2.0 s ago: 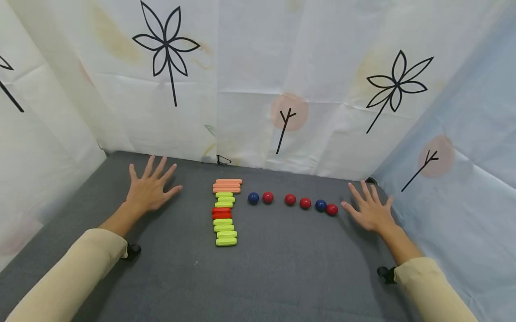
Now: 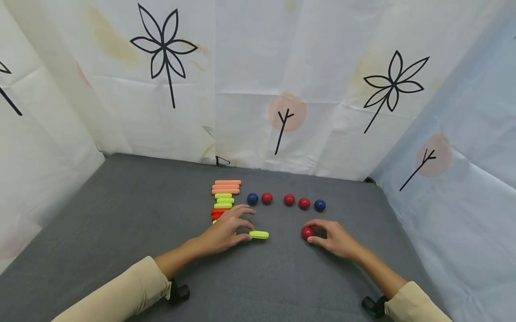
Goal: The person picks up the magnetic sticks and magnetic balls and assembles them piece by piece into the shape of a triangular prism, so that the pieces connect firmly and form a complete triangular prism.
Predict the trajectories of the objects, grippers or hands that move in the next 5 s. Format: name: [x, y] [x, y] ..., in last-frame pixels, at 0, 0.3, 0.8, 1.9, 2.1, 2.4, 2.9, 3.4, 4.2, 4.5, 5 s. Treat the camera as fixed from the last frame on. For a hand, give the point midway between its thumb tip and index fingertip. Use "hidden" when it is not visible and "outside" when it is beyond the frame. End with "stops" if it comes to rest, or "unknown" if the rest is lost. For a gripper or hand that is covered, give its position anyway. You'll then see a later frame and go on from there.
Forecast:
red magnetic ball: [307, 233] [300, 234] [296, 234] [299, 234] [299, 234] [299, 234] [299, 235] [300, 238] [300, 243] stops
yellow magnetic stick: [259, 234] [274, 231] [281, 233] [283, 231] [284, 231] [283, 230] [283, 231] [286, 230] [294, 228] stops
blue magnetic ball: [252, 199] [252, 199] [252, 199] [253, 207] [257, 215] [265, 223] [269, 228] [273, 221] [288, 215] stops
yellow magnetic stick: [227, 236] [227, 236] [227, 236] [227, 236] [227, 236] [227, 236] [227, 236] [227, 236] [230, 238] [258, 240] [286, 239]
left hand: [251, 239] [267, 233] [273, 234] [255, 205] [258, 213] [266, 222] [269, 225] [232, 232] [227, 240] [254, 239] [282, 235]
right hand: [304, 234] [297, 235] [292, 235] [295, 235] [295, 235] [295, 235] [295, 235] [297, 239] [297, 246] stops

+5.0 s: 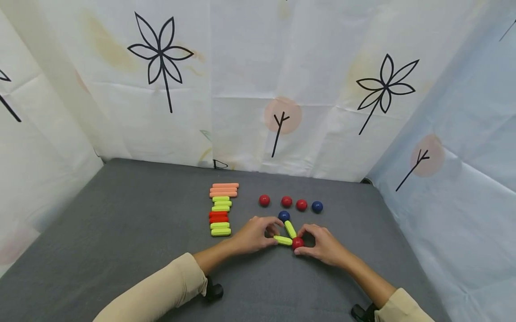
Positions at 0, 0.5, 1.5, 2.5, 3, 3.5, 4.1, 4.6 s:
yellow magnetic stick: [221, 232] [221, 232] [224, 233] [274, 223] stops
red magnetic ball: [264, 200] [264, 200] [264, 200] [264, 200] [264, 200] [264, 202] [259, 227] [267, 238]
left hand: [279, 237] [263, 232] [220, 236] [270, 220] [268, 207] [264, 196] [260, 223] [268, 234]

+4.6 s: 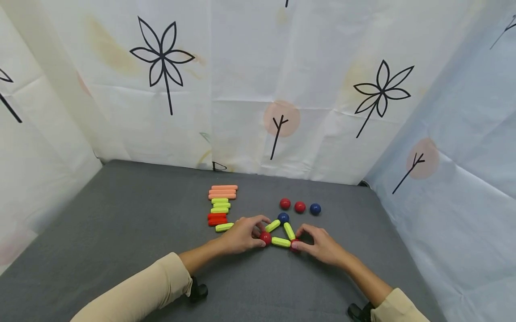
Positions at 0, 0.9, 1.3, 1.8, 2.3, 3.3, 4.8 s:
yellow magnetic stick: [224, 227] [224, 227] [224, 227] [224, 227] [226, 226] [260, 211] [284, 209]
left hand: [267, 236] [267, 233] [268, 233] [256, 227] [221, 225] [258, 215] [215, 222]
right hand: [292, 242] [282, 217] [281, 217] [289, 235] [291, 240] stops

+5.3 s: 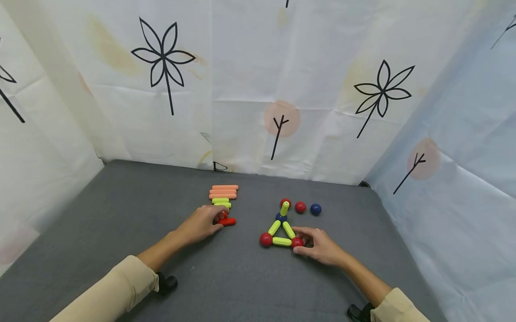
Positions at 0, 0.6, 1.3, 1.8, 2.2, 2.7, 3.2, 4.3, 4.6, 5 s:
red magnetic stick: [227, 222] [265, 223] [270, 233] stops
blue magnetic ball: [315, 209] [315, 209] [315, 209] [315, 209] [312, 205] [278, 220] [272, 225] stops
red magnetic ball: [300, 207] [300, 207] [300, 207] [300, 207] [300, 207] [300, 207] [300, 207] [298, 194] [287, 199] [287, 200]
left hand: [224, 222] [263, 227] [268, 238] stops

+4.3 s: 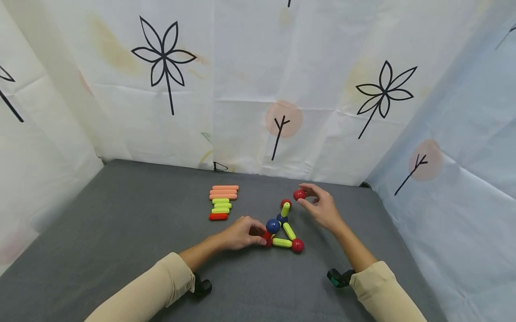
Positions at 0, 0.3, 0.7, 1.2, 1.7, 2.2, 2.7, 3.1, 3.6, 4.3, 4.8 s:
red magnetic ball: [299, 195] [288, 200] stops
long peach magnetic stick: [223, 196] [223, 196] [223, 196] [223, 196] [223, 196] [219, 198] [224, 190] [256, 204] [277, 213] stops
left hand: [266, 240] [266, 240] [265, 240] [264, 239] [225, 194] [212, 199] [219, 192] [253, 210] [271, 220] [249, 211] [218, 223]
right hand: [298, 195] [288, 200] [291, 207] [292, 241] stops

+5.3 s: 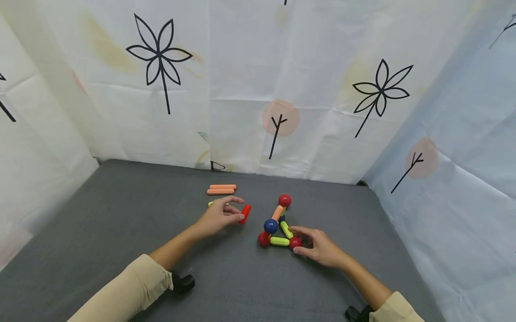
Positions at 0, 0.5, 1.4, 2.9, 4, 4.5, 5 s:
red magnetic ball: [295, 243] [295, 243] [296, 242] [272, 249] stops
yellow magnetic stick: [280, 241] [280, 241] [280, 241] [264, 233] stops
red magnetic ball: [264, 240] [264, 240] [264, 240] [257, 222] stops
red magnetic stick: [267, 233] [267, 233] [267, 233] [259, 216] stops
blue magnetic ball: [271, 226] [271, 226] [271, 226] [261, 206] stops
red magnetic ball: [285, 200] [285, 200] [285, 200] [293, 207] stops
red magnetic stick: [245, 214] [274, 213] [280, 211] [278, 206] stops
yellow magnetic stick: [219, 212] [219, 212] [219, 212] [220, 213] [234, 221] [274, 238] [274, 239]
left hand: [243, 211] [271, 209] [268, 214] [218, 207] [233, 227] [274, 241] [254, 225]
right hand: [289, 241] [289, 241] [290, 240] [288, 224] stops

